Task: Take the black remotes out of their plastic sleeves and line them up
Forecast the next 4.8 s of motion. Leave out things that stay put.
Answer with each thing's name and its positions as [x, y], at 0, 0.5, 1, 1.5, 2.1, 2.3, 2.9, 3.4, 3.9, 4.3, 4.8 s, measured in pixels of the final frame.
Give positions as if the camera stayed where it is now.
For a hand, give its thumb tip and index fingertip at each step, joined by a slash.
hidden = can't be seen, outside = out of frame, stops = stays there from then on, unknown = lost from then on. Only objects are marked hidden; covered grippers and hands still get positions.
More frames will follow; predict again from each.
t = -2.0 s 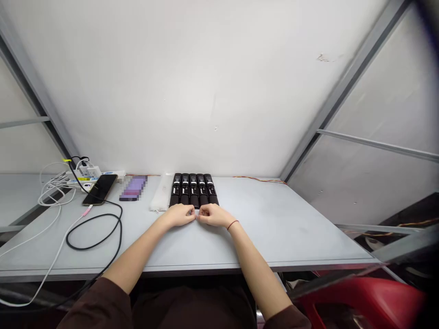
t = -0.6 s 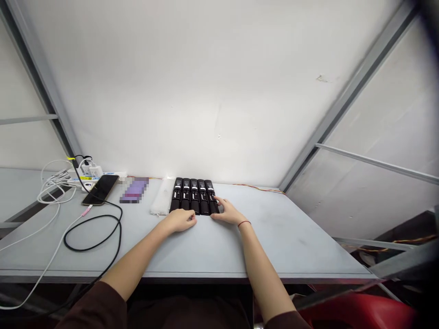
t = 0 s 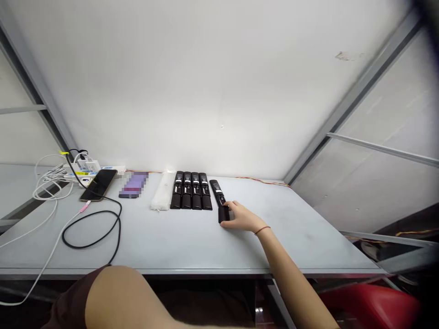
black remote control: [219, 198] [232, 214] [228, 205] [215, 196] [182, 190] [180, 192] [186, 194] [189, 194] [191, 192] [198, 190] [199, 190]
black battery cover: [224, 214] [235, 242] [247, 250] [235, 228] [185, 205] [183, 208] [186, 210] [194, 210] hidden hidden hidden
right hand: [223, 224]/[222, 208] [233, 252]/[230, 228] [247, 262]/[245, 243] [235, 240]/[231, 219] [186, 216]/[183, 199] [186, 217]/[182, 203] [187, 221]/[188, 193] [187, 218]/[188, 191] [206, 197]/[203, 187] [217, 188]/[213, 195] [219, 188]/[214, 193]

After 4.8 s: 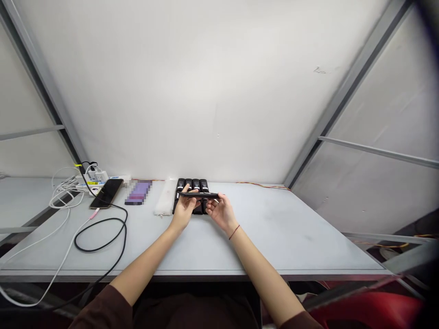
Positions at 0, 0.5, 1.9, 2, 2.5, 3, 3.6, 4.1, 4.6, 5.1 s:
black remote control: [199, 195] [196, 204] [197, 222] [197, 222] [197, 220] [197, 214] [183, 212] [187, 208] [187, 201] [183, 204]
clear plastic sleeve: [166, 196] [166, 196] [173, 192] [173, 192] [175, 191] [182, 192] [176, 187] [184, 190] [187, 200] [183, 206]
left hand: [196, 198]/[191, 186] [191, 195]/[191, 187] [174, 192]/[175, 191] [174, 192]/[174, 191] [180, 191]/[175, 191] [190, 196]/[187, 189] [173, 190]/[182, 190] [178, 189]/[190, 193] [182, 194]/[193, 197] [176, 192]/[187, 193]
right hand: [218, 192]/[214, 197] [194, 219]/[194, 207] [194, 234]/[189, 221] [194, 233]/[189, 220] [190, 225]/[190, 212] [193, 207]/[194, 203] [191, 240]/[186, 203] [190, 234]/[185, 204] [191, 219]/[189, 201] [190, 220]/[185, 211]

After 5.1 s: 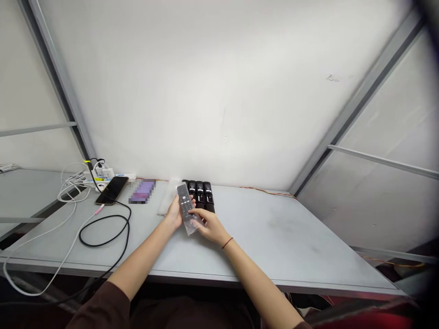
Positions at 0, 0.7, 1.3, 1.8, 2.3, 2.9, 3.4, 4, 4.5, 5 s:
black remote control: [187, 206] [183, 197] [189, 195] [193, 196] [202, 194] [233, 193] [239, 196] stops
clear plastic sleeve: [187, 207] [183, 200] [189, 196] [193, 196] [202, 194] [233, 193] [239, 196] stops
left hand: [180, 193]/[191, 195] [180, 191]/[187, 190] [187, 192]/[194, 192] [194, 196]/[198, 194] [201, 203]/[202, 204] [197, 202]/[197, 199] [198, 204]/[199, 202] [197, 204]/[199, 202] [196, 204]/[199, 203] [206, 197]/[209, 197]
right hand: [193, 222]/[188, 213] [201, 221]/[190, 220] [194, 222]/[188, 222] [194, 218]/[192, 220] [200, 210]/[197, 208] [234, 198]/[237, 200] [245, 200]/[245, 201] [249, 202]/[247, 203] [248, 199]/[247, 201] [208, 217]/[210, 202]

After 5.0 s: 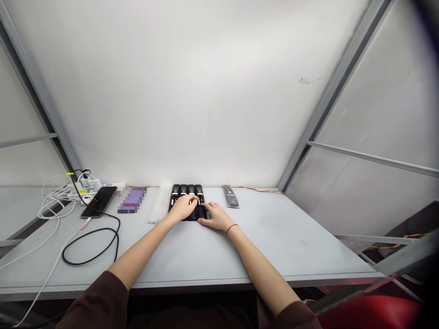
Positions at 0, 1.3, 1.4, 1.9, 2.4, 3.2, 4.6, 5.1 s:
black remote control: [200, 200] [208, 201] [204, 198] [190, 196] [190, 198] [190, 199] [195, 199] [198, 197]
black battery cover: [202, 212] [216, 216] [215, 211] [193, 209] [191, 212] [191, 213] hidden hidden
left hand: [195, 200]/[199, 201] [213, 208]/[209, 199] [211, 203]/[207, 195] [186, 194]/[197, 197] [186, 195]/[198, 196] [187, 195]/[197, 197] [185, 194]/[182, 191] [195, 199]/[189, 190]
right hand: [200, 221]/[201, 205] [215, 219]/[214, 214] [214, 214]/[213, 210] [194, 218]/[193, 204] [192, 220]/[191, 207] [192, 222]/[190, 209] [212, 202]/[208, 194] [217, 195]/[211, 195]

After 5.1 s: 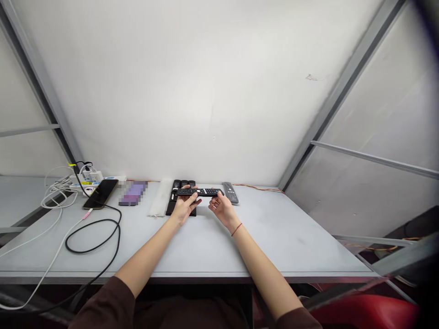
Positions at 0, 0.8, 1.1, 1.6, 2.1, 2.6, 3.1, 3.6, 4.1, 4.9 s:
black remote control: [199, 192] [200, 190] [198, 197] [208, 202] [203, 208] [197, 216] [195, 217] [194, 216] [194, 209] [187, 203]
clear plastic sleeve: [160, 197] [160, 197] [160, 197] [163, 194] [164, 183] [166, 191] [166, 186] [169, 185] [179, 187] [179, 189]
left hand: [196, 194]/[190, 185] [194, 191]/[194, 187] [193, 191]/[194, 188] [166, 193]/[164, 191] [161, 186]/[160, 187] [162, 184]/[161, 185] [164, 184]/[163, 186] [167, 186]/[167, 187] [179, 190]/[187, 190] [175, 190]/[187, 191]
right hand: [218, 191]/[212, 191] [213, 197]/[212, 196] [202, 209]/[202, 202] [203, 207]/[202, 201] [199, 215]/[199, 210] [197, 227]/[195, 220] [196, 229]/[192, 219] [195, 227]/[193, 218] [191, 221]/[190, 209] [195, 225]/[191, 200]

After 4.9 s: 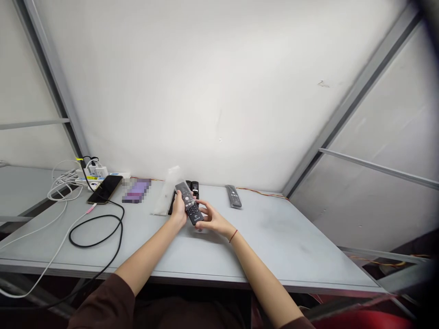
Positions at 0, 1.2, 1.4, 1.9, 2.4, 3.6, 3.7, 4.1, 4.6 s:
black remote control: [190, 204] [190, 201] [184, 197] [189, 193] [196, 194] [222, 191] [223, 193] stops
clear plastic sleeve: [183, 189] [190, 202] [186, 199] [189, 194] [196, 194] [222, 191] [224, 193] stops
left hand: [179, 190]/[191, 192] [187, 191]/[193, 191] [180, 189]/[188, 189] [189, 188]/[192, 187] [198, 192]/[200, 191] [225, 196]/[223, 198] [227, 197]/[224, 199] [229, 203]/[229, 198] [219, 198]/[220, 195]
right hand: [198, 226]/[195, 201] [198, 216]/[194, 204] [203, 216]/[194, 213] [196, 219]/[189, 217] [199, 211]/[196, 216] [230, 197]/[227, 196] unknown

